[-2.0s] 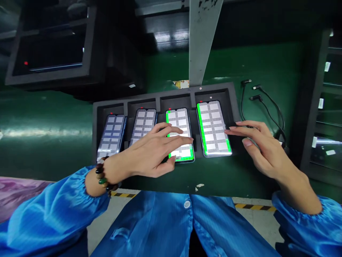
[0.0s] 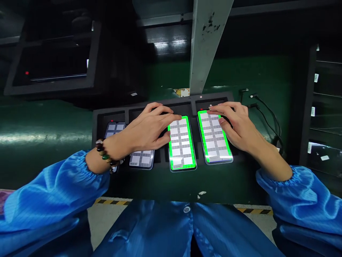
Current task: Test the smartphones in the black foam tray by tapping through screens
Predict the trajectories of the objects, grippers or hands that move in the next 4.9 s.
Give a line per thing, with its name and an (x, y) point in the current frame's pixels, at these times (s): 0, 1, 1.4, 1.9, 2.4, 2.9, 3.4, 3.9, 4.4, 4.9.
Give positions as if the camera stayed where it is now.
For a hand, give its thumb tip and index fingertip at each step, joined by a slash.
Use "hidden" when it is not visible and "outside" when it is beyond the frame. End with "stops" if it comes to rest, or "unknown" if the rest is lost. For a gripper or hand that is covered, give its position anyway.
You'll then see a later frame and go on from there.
left hand: (170, 133)/(183, 120) (168, 173)/(184, 158) (171, 190)/(185, 173) (158, 188)/(171, 175) (158, 182)/(173, 171) (171, 171)/(187, 164) (160, 169)/(179, 161) (168, 159)/(184, 154) (154, 161)/(171, 153) (171, 159)/(187, 150)
right hand: (220, 120)/(208, 110) (234, 156)/(218, 147) (241, 167)/(222, 161) (243, 168)/(226, 160) (240, 162)/(225, 151) (239, 158)/(224, 148) (227, 154)/(212, 144) (241, 149)/(226, 138) (224, 144)/(209, 134) (226, 141)/(213, 132)

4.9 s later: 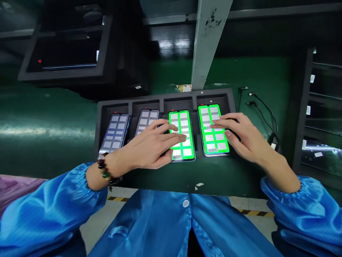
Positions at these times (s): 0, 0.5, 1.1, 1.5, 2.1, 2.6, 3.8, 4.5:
left hand: (171, 148)/(186, 141) (170, 147)/(184, 140) (176, 148)/(189, 141) (176, 135)/(187, 128) (161, 129)/(175, 122) (157, 128)/(171, 122) (176, 137)/(188, 132) (165, 146)/(180, 139)
right hand: (225, 133)/(212, 125) (232, 132)/(218, 124) (232, 130)/(219, 120) (231, 122)/(219, 112) (214, 121)/(202, 112) (230, 115)/(216, 105) (219, 124)/(206, 116) (225, 126)/(212, 123)

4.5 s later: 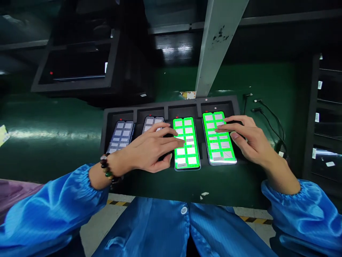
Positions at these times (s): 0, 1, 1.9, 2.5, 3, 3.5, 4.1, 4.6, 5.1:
black foam tray with four lit smartphones: (170, 135) (170, 135) (170, 138) (183, 136) (176, 136) (183, 134) stops
left hand: (170, 154)/(185, 147) (181, 159)/(195, 155) (95, 137)/(105, 131) (115, 122)/(117, 117) (116, 119)/(120, 113) (125, 132)/(129, 118) (125, 160)/(123, 146) (122, 179)/(118, 163) (130, 184)/(131, 164)
right hand: (231, 134)/(217, 130) (244, 130)/(230, 121) (244, 133)/(239, 116) (261, 129)/(260, 116) (223, 115)/(219, 104) (160, 125)/(156, 118) (158, 162)/(146, 154) (160, 176)/(145, 167) (180, 174)/(163, 163)

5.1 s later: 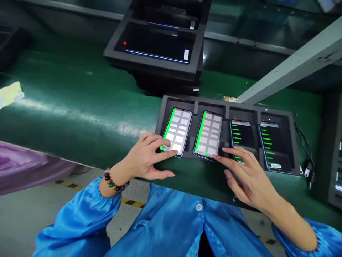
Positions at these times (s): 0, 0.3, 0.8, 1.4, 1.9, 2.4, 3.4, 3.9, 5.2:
left hand: (174, 172)/(175, 152) (178, 173)/(182, 152) (179, 140)/(188, 131) (186, 121)/(192, 113) (186, 121)/(192, 115) (185, 118)/(190, 112) (177, 111)/(182, 110) (178, 114)/(183, 112) (162, 148)/(172, 146)
right hand: (228, 171)/(216, 157) (228, 170)/(218, 157) (230, 145)/(220, 132) (231, 132)/(223, 120) (234, 161)/(219, 149) (229, 126)/(219, 114) (219, 121)/(210, 112) (225, 123)/(216, 113) (221, 163)/(208, 148)

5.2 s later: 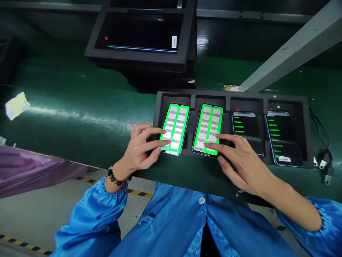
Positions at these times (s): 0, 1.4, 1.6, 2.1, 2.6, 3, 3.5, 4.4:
left hand: (159, 148)/(170, 144) (170, 143)/(179, 136) (161, 140)/(169, 133) (164, 133)/(170, 127) (166, 131)/(174, 127) (175, 131)/(182, 123) (172, 120)/(177, 114) (172, 122)/(178, 117)
right hand: (220, 160)/(206, 145) (230, 145)/(216, 134) (219, 143)/(205, 133) (223, 136)/(209, 127) (234, 135)/(220, 126) (216, 130)/(203, 120) (226, 122)/(213, 113) (241, 129)/(227, 115)

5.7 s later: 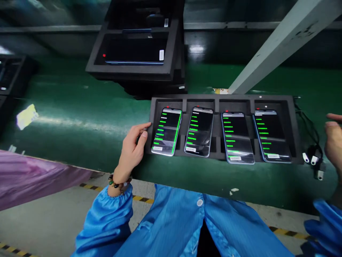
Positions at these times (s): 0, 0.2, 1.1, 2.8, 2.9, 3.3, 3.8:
blue pen: hidden hidden (292, 120) hidden (242, 180) (187, 193) (206, 210)
blue pen cap: hidden hidden (292, 108) hidden (230, 178) (175, 193) (144, 148)
left hand: (145, 132)/(149, 125) (148, 123)/(146, 115) (137, 113)/(133, 99) (147, 125)/(148, 118) (183, 176)/(181, 157) (177, 195)/(169, 191) (144, 144)/(144, 154)

